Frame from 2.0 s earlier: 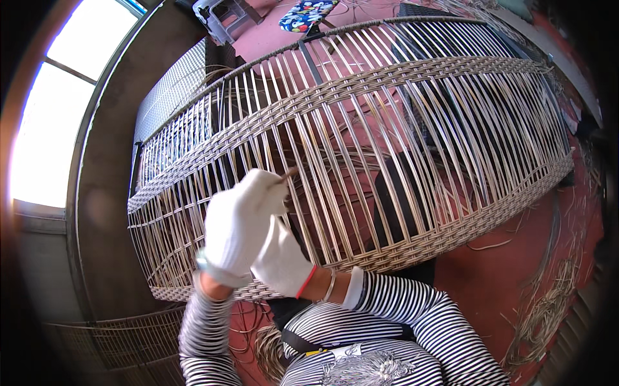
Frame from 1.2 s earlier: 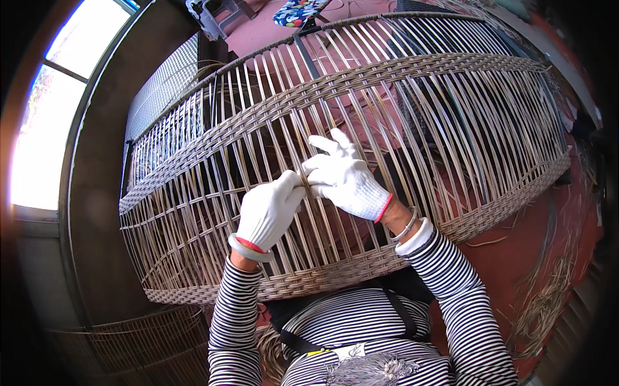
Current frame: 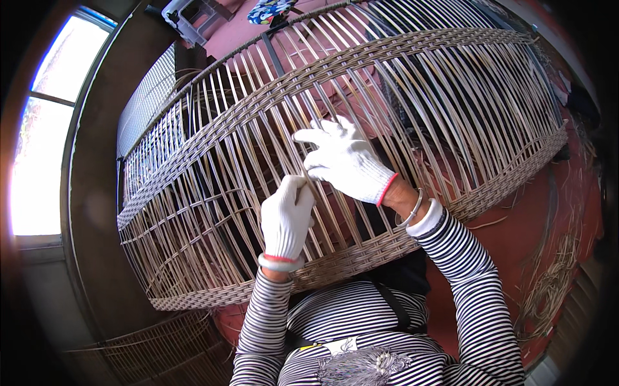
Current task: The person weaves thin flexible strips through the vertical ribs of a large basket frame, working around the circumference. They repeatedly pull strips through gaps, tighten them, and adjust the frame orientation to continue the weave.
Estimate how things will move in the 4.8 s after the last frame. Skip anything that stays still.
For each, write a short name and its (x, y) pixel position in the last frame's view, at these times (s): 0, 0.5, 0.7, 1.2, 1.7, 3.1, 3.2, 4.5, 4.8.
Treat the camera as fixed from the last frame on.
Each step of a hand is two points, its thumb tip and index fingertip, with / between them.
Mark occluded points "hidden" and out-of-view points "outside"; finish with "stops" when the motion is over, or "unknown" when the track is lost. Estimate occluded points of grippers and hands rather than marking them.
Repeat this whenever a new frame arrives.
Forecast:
thin brown weaving strip: (308, 177) (343, 174) (319, 163) (347, 155) (348, 149) (403, 120) (408, 120) (415, 102) (422, 106)
thin brown weaving strip: (308, 177) (343, 174) (319, 163) (347, 155) (348, 149) (403, 120) (408, 120) (415, 102) (422, 106)
left hand: (306, 188)/(306, 185) (340, 192)/(335, 176) (321, 176)/(320, 184) (328, 170)/(318, 153) (344, 148)/(346, 164) (387, 126)/(379, 105) (396, 124)/(389, 96) (418, 109)/(405, 123) (432, 111)/(418, 120)
right hand: (312, 172)/(311, 168) (353, 155)/(352, 147) (337, 145)/(332, 132) (365, 136)/(372, 133) (353, 134)/(347, 117) (415, 113)/(420, 118) (424, 110)/(429, 116) (434, 102)/(432, 93) (423, 105)/(416, 96)

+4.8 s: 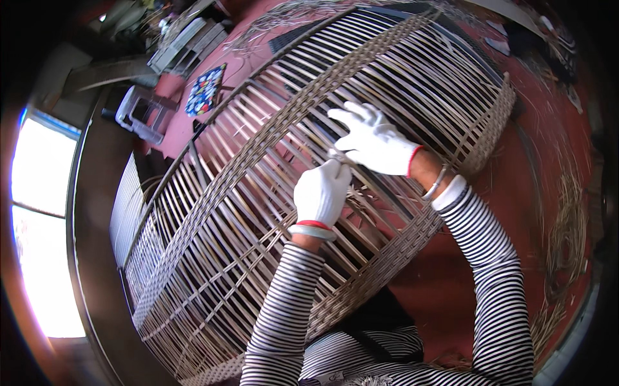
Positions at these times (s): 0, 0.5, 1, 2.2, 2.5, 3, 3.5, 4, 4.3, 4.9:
large wicker basket frame: (295, 179) (295, 179) (234, 262) (325, 210) stops
thin brown weaving strip: (340, 160) (326, 186) (295, 228) (344, 238) (321, 227) (337, 230) (391, 228) (340, 213) (357, 216) (357, 191)
thin brown weaving strip: (340, 160) (321, 186) (260, 225) (344, 238) (321, 227) (337, 230) (391, 228) (340, 213) (357, 216) (357, 191)
left hand: (349, 163)/(341, 175) (359, 319)/(364, 289) (281, 347)/(275, 330) (337, 241)/(342, 238) (320, 235)/(320, 240) (330, 235)/(329, 238) (389, 237)/(389, 219) (343, 223)/(342, 235) (350, 224)/(350, 222) (360, 197)/(359, 209)
right hand: (343, 156)/(335, 149) (408, 107)/(409, 108) (420, 95)/(416, 87) (349, 235)/(356, 221) (350, 220)/(340, 203) (343, 223)/(341, 219) (395, 226)/(401, 221) (355, 203)/(347, 187) (365, 203)/(369, 204) (375, 189)/(368, 168)

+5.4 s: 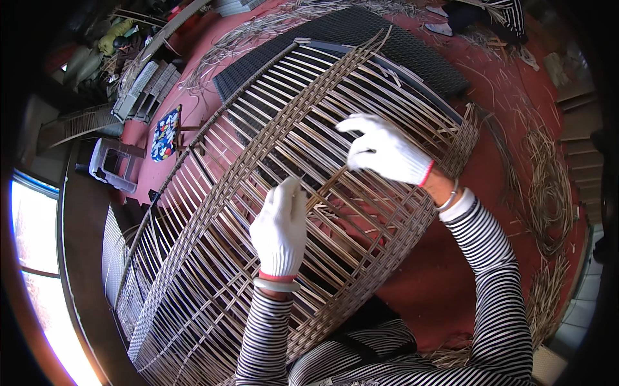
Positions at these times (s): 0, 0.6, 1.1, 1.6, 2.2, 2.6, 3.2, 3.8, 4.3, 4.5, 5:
thin brown weaving strip: (327, 186) (318, 173) (353, 154) (311, 143) (367, 144) (316, 140) (333, 167) (364, 156) (317, 210) (345, 171) (393, 113)
thin brown weaving strip: (327, 186) (318, 173) (353, 154) (311, 143) (367, 144) (316, 140) (333, 167) (364, 156) (314, 208) (345, 169) (393, 113)
left hand: (306, 191)/(297, 176) (320, 174)/(322, 188) (352, 163)/(343, 161) (314, 155)/(314, 161) (364, 150)/(358, 153) (314, 155)/(317, 170) (329, 170)/(329, 189) (347, 147)/(339, 136) (388, 156)/(382, 142) (313, 192)/(311, 184) (387, 123)/(379, 106)
right hand: (344, 161)/(352, 163) (319, 167)/(307, 152) (353, 141)/(358, 136) (375, 191)/(389, 185) (378, 192)/(383, 176) (357, 170)/(358, 163) (344, 167)/(326, 153) (381, 140)/(381, 140) (388, 137)/(387, 135) (378, 131)/(377, 128) (400, 105)/(399, 100)

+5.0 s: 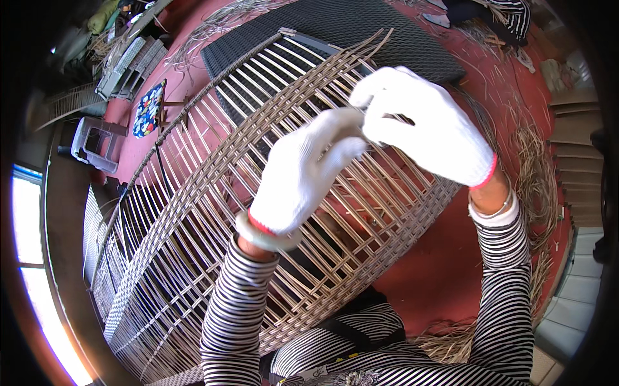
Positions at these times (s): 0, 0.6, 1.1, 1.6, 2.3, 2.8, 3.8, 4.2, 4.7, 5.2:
thin brown weaving strip: (366, 135) (311, 173) (350, 138) (331, 140) (365, 146) (346, 124) (368, 101) (383, 109) (383, 120) (325, 182)
thin brown weaving strip: (366, 135) (302, 178) (335, 141) (311, 149) (346, 151) (329, 132) (347, 109) (371, 114) (379, 120) (291, 197)
left hand: (357, 147)/(352, 122) (309, 178)/(310, 188) (323, 139)/(318, 122) (332, 149)/(330, 168) (353, 137)/(338, 124) (352, 132)/(344, 146) (371, 106)/(374, 120) (383, 115)/(377, 125) (380, 150)/(372, 125) (245, 299)/(221, 271)
right hand: (375, 128)/(376, 120) (326, 159)/(315, 143) (373, 118)/(374, 123) (345, 139)/(339, 132) (385, 127)/(388, 130) (361, 121)/(353, 111) (387, 111)/(380, 104) (389, 106)/(382, 100) (404, 87)/(402, 89) (419, 80)/(412, 80)

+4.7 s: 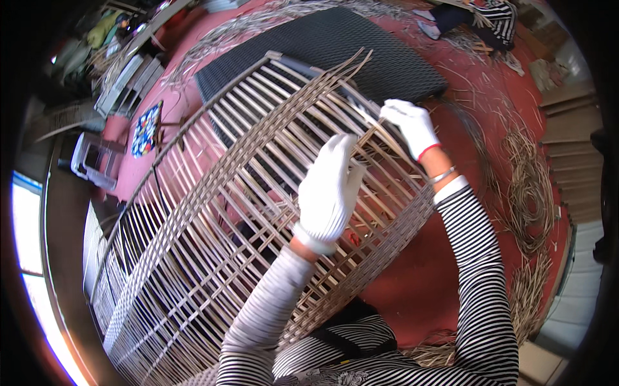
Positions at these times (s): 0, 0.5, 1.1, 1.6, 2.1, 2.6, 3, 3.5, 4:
thin brown weaving strip: (366, 138) (314, 200) (323, 178) (315, 193) (237, 292) (283, 311) (296, 284) (261, 313) (242, 332)
thin brown weaving strip: (366, 138) (276, 216) (292, 197) (271, 209) (225, 248) stops
left hand: (360, 169)/(350, 145) (239, 312)/(215, 285) (242, 303)/(220, 279) (231, 302)/(220, 279) (163, 350)/(158, 345) (194, 374)/(194, 375) (188, 376)/(188, 371) (183, 382)/(178, 377) (163, 377)/(168, 378)
right hand: (384, 104)/(383, 106) (400, 96)/(394, 96) (385, 92)/(384, 100) (403, 82)/(395, 86) (443, 96)/(432, 97) (475, 149)/(476, 152) (463, 154)/(455, 158) (461, 150)/(460, 138) (476, 119)/(470, 123)

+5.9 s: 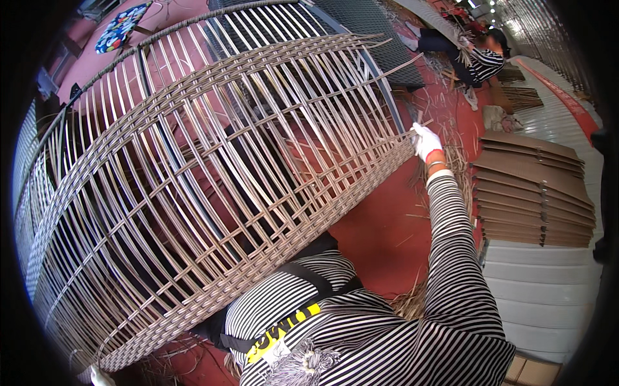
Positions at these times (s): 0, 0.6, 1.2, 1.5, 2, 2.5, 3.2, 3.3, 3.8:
thin brown weaving strip: (256, 217) (243, 216) (244, 226) (260, 221) (263, 227) (263, 232) (253, 254) (244, 265) (244, 265)
thin brown weaving strip: (213, 147) (213, 147) (213, 147) (213, 147) (213, 147) (213, 147) (213, 147) (213, 147) (148, 205)
left hand: (100, 364)/(97, 362) (180, 268)/(168, 247) (236, 257)/(226, 232) (276, 240)/(275, 217) (210, 253)/(202, 232) (159, 307)/(148, 288) (125, 341)/(114, 332) (127, 345)/(118, 337) (61, 303)/(56, 295)
right hand: (413, 124)/(412, 124) (313, 178)/(311, 169) (310, 197)/(317, 179) (297, 215)/(292, 202) (340, 165)/(341, 164) (366, 152)/(369, 140) (355, 180)/(349, 165) (348, 187)/(342, 172) (405, 86)/(402, 89)

